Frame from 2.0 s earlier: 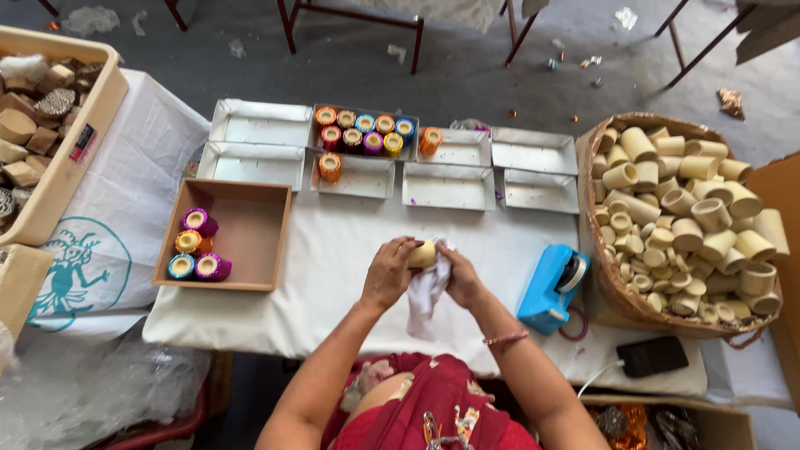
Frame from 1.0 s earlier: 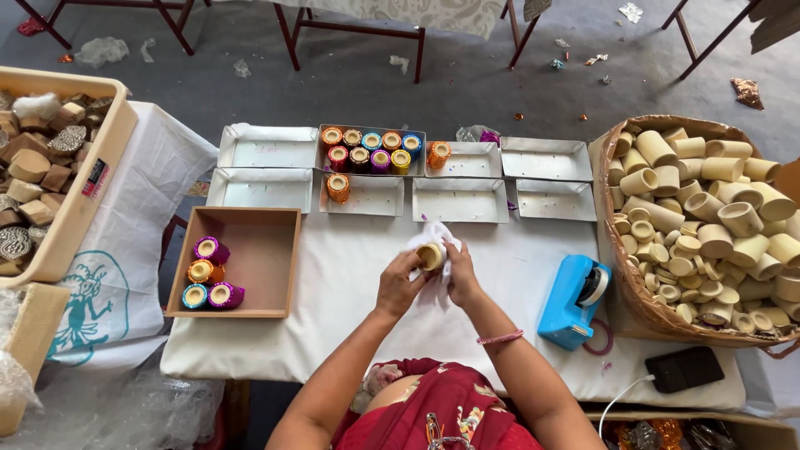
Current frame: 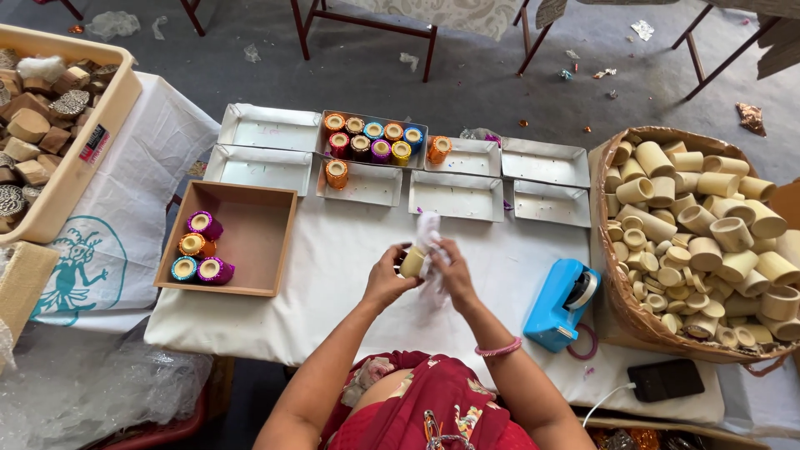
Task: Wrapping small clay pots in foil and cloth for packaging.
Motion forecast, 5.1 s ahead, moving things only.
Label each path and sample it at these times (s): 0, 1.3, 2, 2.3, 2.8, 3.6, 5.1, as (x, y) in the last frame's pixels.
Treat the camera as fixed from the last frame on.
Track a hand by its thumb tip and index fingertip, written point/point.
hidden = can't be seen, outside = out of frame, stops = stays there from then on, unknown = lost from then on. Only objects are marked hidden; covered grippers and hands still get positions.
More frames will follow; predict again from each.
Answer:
small cream cylindrical pot: (412, 261) (399, 253) (398, 271) (408, 254) (400, 259) (412, 251) hidden
white wiping cloth: (431, 256) (422, 232) (411, 239) (424, 266) (412, 243) (425, 283) (403, 245)
left hand: (421, 279)/(409, 247) (403, 252)/(398, 243) (392, 251)/(404, 277) (413, 262)/(403, 245) (388, 242)/(397, 267) (417, 260)/(407, 238) (399, 256)/(406, 263)
right hand: (432, 253)/(431, 241) (417, 253)/(422, 240) (405, 285)/(413, 268) (429, 240)/(424, 245) (415, 258)/(407, 242) (434, 239)/(421, 249) (404, 278)/(397, 264)

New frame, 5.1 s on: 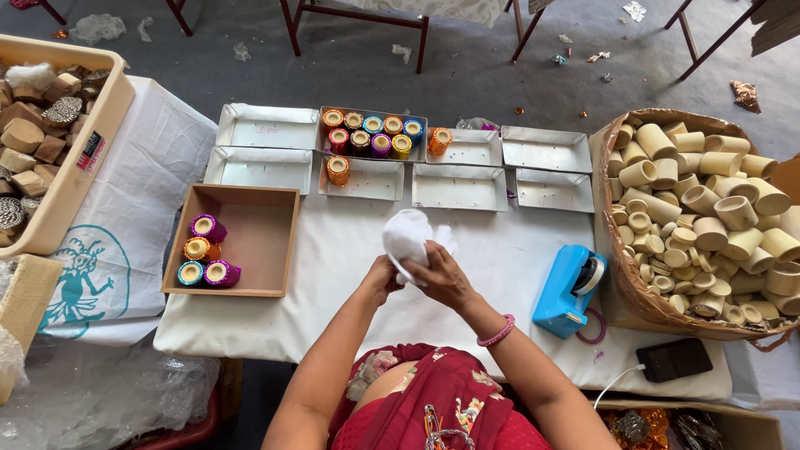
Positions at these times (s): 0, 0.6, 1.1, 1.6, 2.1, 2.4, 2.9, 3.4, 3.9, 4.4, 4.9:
small cream cylindrical pot: hidden (420, 251) (406, 258) (384, 267) (384, 269) (382, 267) (380, 265) (379, 263) stops
white wiping cloth: (409, 240) (438, 269) (479, 258) stops
orange and silver foil sheet: hidden hidden hidden hidden hidden hidden hidden hidden hidden (655, 406) (638, 429)
left hand: (403, 252)/(411, 258) (417, 251)/(417, 236) (405, 273)/(402, 244) (383, 279)/(384, 255) (377, 282)/(379, 257) (379, 281)/(379, 256) (381, 278)/(375, 255) (379, 277)/(374, 253) stops
right hand: (410, 274)/(403, 260) (432, 237)/(426, 236) (550, 246)/(570, 237) (669, 420)/(673, 427) (583, 414)/(593, 422) (617, 420)/(621, 431) (612, 415)/(611, 422) (597, 396)/(624, 396) (605, 405)/(642, 410) (624, 403)/(638, 409) (629, 412)/(629, 418)

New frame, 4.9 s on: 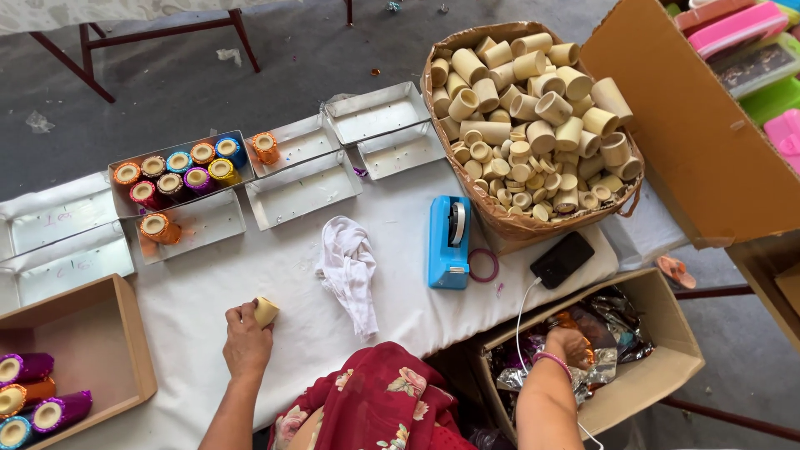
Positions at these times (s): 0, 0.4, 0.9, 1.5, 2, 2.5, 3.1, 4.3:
small cream cylindrical pot: (264, 311) (266, 309) (278, 305) (247, 306) (272, 308) (269, 303) (294, 315) (294, 305)
orange and silver foil sheet: (576, 341) (650, 313) (331, 222) (311, 276) (323, 304) (299, 292) (300, 286) (298, 284)
left hand: (269, 325)/(254, 303) (274, 318)/(254, 302) (280, 306)/(282, 300) (237, 311)/(259, 294) (259, 311)/(278, 298) (278, 302)/(270, 293) (296, 329)/(282, 305) (284, 334)/(271, 295)
right hand: (564, 330)/(567, 335) (638, 320)/(648, 326) (330, 245)/(331, 237) (323, 265)/(318, 264) (326, 286)/(325, 278) (320, 269)/(316, 239) (309, 314)/(283, 302) (313, 311)/(289, 299)

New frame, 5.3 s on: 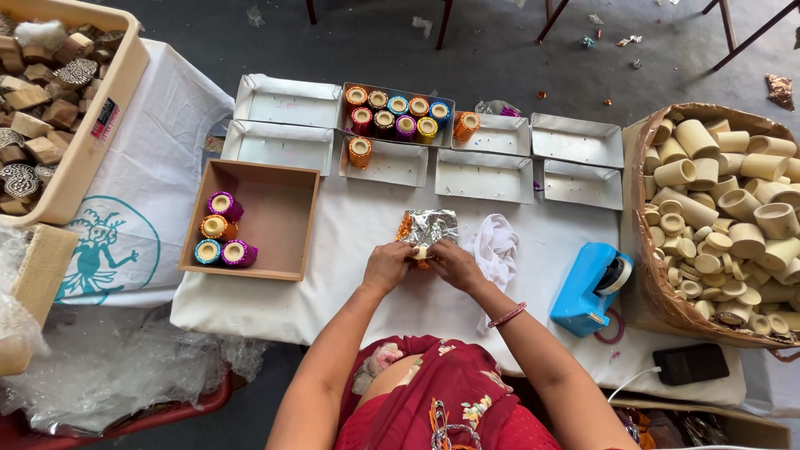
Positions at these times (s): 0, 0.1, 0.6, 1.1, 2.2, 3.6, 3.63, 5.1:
orange and silver foil sheet: (428, 235) (427, 239) (427, 235) (414, 236) (418, 238) (419, 249) (419, 249) (424, 258)
left hand: (407, 261)/(414, 250) (406, 255)/(413, 248) (411, 243)/(410, 241) (389, 236)/(383, 232) (409, 247)/(404, 244) (410, 274)/(413, 243) (408, 271)/(413, 243) (408, 272)/(416, 249)
right hand: (429, 263)/(430, 254) (433, 251)/(432, 244) (415, 266)/(416, 247) (418, 269)/(413, 243) (418, 270)/(412, 236) (423, 267)/(426, 245) (423, 266)/(426, 245) (433, 240)/(428, 236)

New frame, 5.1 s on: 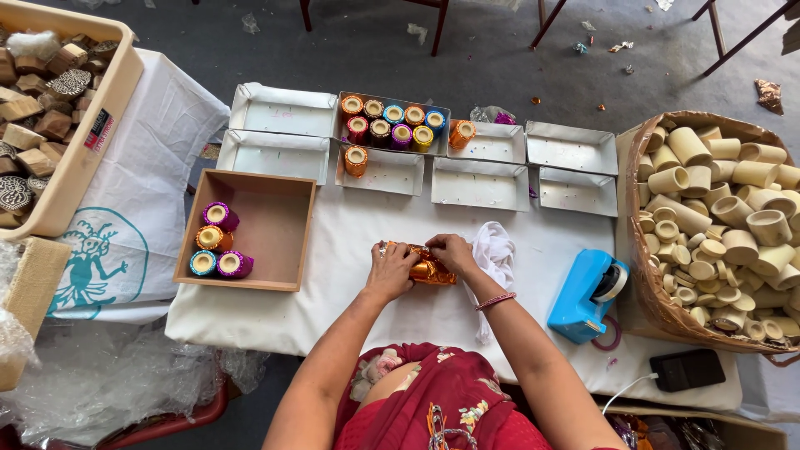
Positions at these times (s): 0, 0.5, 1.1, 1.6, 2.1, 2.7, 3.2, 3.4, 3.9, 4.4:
orange and silver foil sheet: (422, 266) (423, 269) (419, 266) (414, 261) (417, 255) (426, 249) stops
left hand: (408, 281)/(415, 258) (408, 282)/(415, 259) (413, 279)/(410, 258) (399, 262)/(401, 249) (409, 264)/(411, 253) stops
right hand: (431, 248)/(427, 244) (426, 255)/(424, 252) (424, 278)/(421, 259) (426, 271)/(419, 253) (426, 264)/(422, 250) (594, 308)/(595, 311) (594, 313)/(592, 312) (581, 319)/(581, 319) (577, 322)/(576, 322) (523, 336)/(524, 335)

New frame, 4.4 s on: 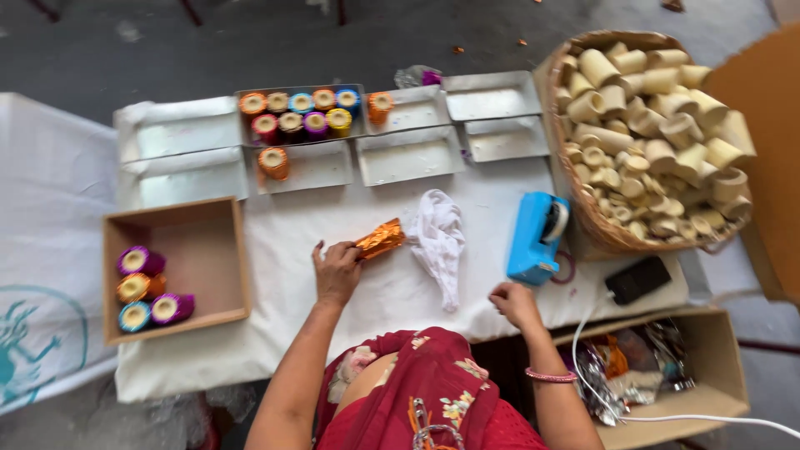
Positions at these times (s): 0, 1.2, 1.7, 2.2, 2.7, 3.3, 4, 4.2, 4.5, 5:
orange and silver foil sheet: (379, 240) (380, 244) (376, 248) (365, 249) (377, 247) (376, 246) (367, 252) (367, 253) (372, 256) (379, 257)
left hand: (359, 262)/(357, 251) (366, 264)/(363, 257) (366, 263)/(363, 259) (373, 256)/(353, 238) (379, 261)/(364, 243) (373, 263)/(363, 241) (370, 266)/(357, 237) (371, 267)/(357, 237) (364, 267)/(359, 238) (376, 260)/(368, 237)
right hand: (490, 298)/(492, 297) (377, 251)/(397, 234) (374, 264)/(360, 233) (376, 266)/(377, 228) (380, 244)/(392, 238) (374, 249)/(384, 239) (371, 268)/(379, 216) (370, 278)/(374, 219) (378, 258)/(379, 216) (379, 248)/(379, 239)

